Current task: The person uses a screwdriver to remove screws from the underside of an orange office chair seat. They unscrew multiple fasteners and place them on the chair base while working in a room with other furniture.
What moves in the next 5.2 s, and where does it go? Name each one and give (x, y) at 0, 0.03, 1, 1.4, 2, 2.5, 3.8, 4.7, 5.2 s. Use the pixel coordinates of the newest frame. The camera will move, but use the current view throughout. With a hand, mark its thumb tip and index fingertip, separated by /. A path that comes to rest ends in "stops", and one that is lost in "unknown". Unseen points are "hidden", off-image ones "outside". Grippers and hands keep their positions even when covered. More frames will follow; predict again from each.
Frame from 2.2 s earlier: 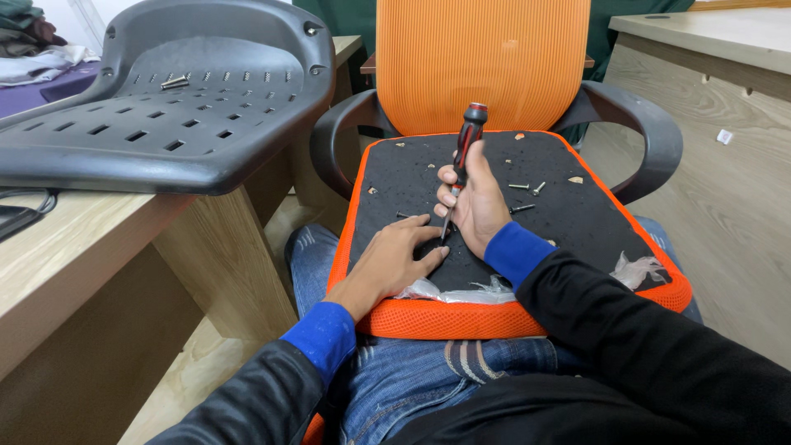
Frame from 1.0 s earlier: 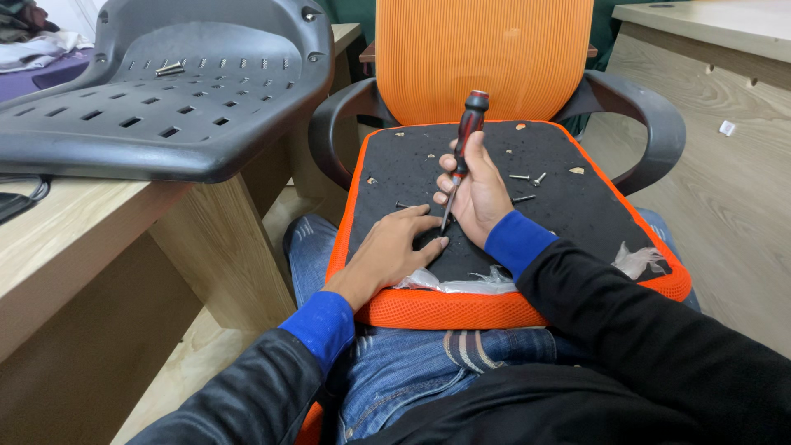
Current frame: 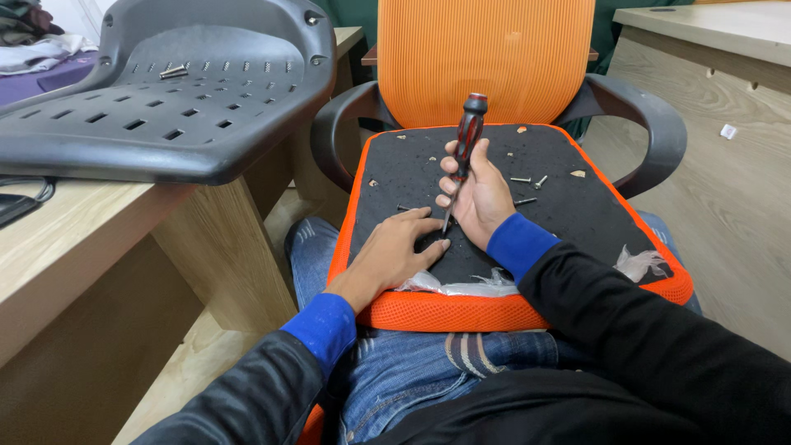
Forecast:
left hand: (444, 246)/(440, 223) (444, 246)/(440, 223) (457, 251)/(432, 201) stops
right hand: (485, 135)/(452, 148) (486, 134)/(451, 149) (484, 135)/(453, 152) (490, 131)/(458, 150) (500, 125)/(460, 147) (490, 129)/(456, 152) (495, 130)/(457, 150) stops

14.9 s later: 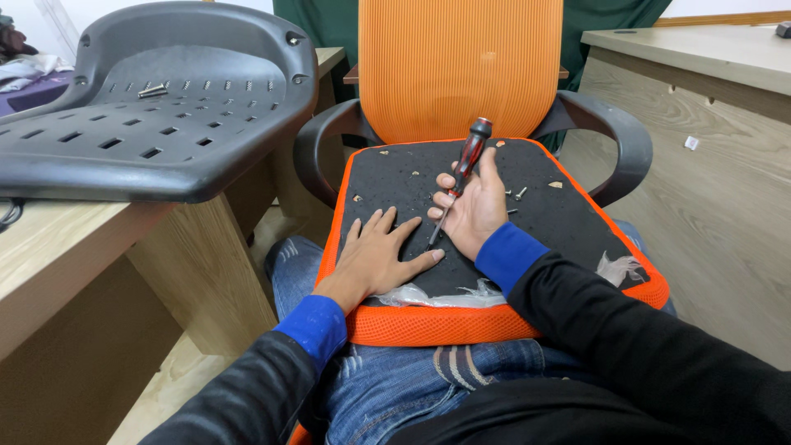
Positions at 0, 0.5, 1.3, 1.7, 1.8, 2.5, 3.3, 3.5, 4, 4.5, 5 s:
red and black screwdriver: (460, 176) (456, 178) (450, 174) (442, 173) (443, 170) (450, 171) (450, 171) (447, 171) (455, 172) stops
right hand: (493, 149)/(457, 170) (483, 150)/(449, 168) (477, 148)/(434, 153) (469, 144)/(422, 151) (468, 144)/(423, 148) (475, 144)/(439, 166) (478, 146)/(439, 167) stops

